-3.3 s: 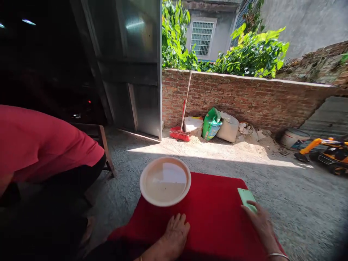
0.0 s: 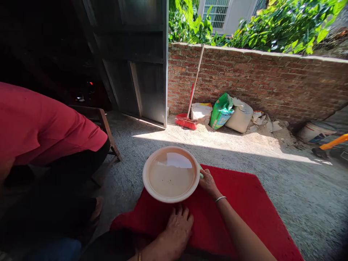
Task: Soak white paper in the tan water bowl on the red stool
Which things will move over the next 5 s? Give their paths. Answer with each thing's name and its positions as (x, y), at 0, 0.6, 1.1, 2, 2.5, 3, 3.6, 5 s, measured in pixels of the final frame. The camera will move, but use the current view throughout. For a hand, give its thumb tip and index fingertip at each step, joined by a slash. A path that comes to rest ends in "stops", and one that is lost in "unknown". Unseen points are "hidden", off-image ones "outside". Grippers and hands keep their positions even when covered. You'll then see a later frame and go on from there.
light green scrub brush: (201, 173) (212, 189) (228, 211) (254, 247) (304, 244) (178, 254) (173, 257) (300, 238)
left hand: (191, 230)/(191, 216) (190, 227)/(193, 225) (189, 220)/(193, 216) (179, 216)/(184, 212) (179, 218)/(184, 212) (175, 217)/(177, 216) (177, 216)/(178, 214) (182, 218)/(183, 216)
right hand: (198, 177)/(198, 173) (207, 197)/(207, 191) (226, 229)/(227, 215) outside/(250, 253) (293, 242)/(290, 242) outside/(181, 250) outside/(170, 259) (293, 238)/(294, 237)

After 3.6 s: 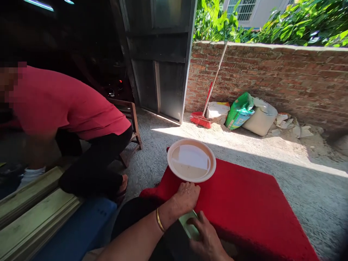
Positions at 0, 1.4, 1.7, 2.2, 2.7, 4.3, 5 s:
light green scrub brush: (190, 224) (315, 237) (224, 210) (210, 200) hidden (280, 231) (213, 199)
left hand: (195, 194)/(195, 193) (198, 197)/(198, 197) (198, 196)/(198, 197) (198, 195)/(198, 195) (199, 199)/(199, 199) (202, 205)/(204, 204) (208, 194)/(213, 195)
right hand: (194, 238)/(187, 225) (307, 234)/(309, 235) (228, 223)/(225, 212) (211, 214)/(209, 202) unknown

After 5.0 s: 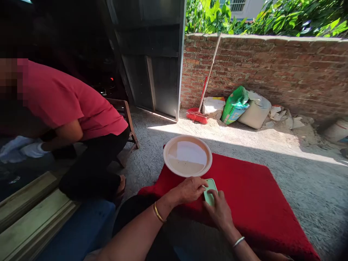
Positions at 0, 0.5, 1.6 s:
light green scrub brush: (210, 192) (301, 231) (242, 194)
left hand: (204, 189)/(209, 189) (204, 200)/(207, 191) (206, 200)/(209, 192)
right hand: (207, 200)/(207, 192) (289, 228)/(292, 227) (241, 203)/(240, 194)

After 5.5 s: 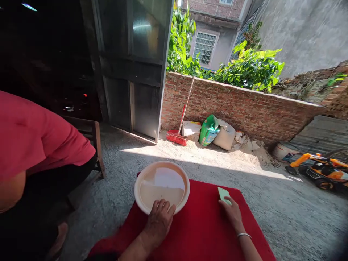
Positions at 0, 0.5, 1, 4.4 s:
light green scrub brush: (225, 196) (192, 204) (224, 224) outside
left hand: (169, 213)/(174, 210) (168, 212)/(173, 209) (169, 212)/(174, 209) (249, 191)/(244, 199)
right hand: (220, 201)/(221, 200) (191, 214)/(191, 206) (220, 235)/(219, 227) outside

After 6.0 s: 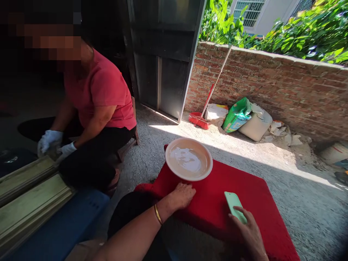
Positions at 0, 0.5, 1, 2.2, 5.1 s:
light green scrub brush: (235, 207) (196, 214) (250, 236) hidden (191, 195)
left hand: (190, 196)/(192, 197) (193, 191)/(193, 194) (194, 192)/(194, 195) (195, 194)/(194, 196) (161, 166)/(164, 167)
right hand: (234, 216)/(235, 212) (197, 222)/(197, 213) (232, 242)/(235, 236) unknown

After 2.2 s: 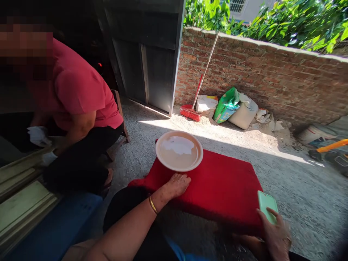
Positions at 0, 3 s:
left hand: (187, 183)/(187, 185) (148, 160)/(152, 161)

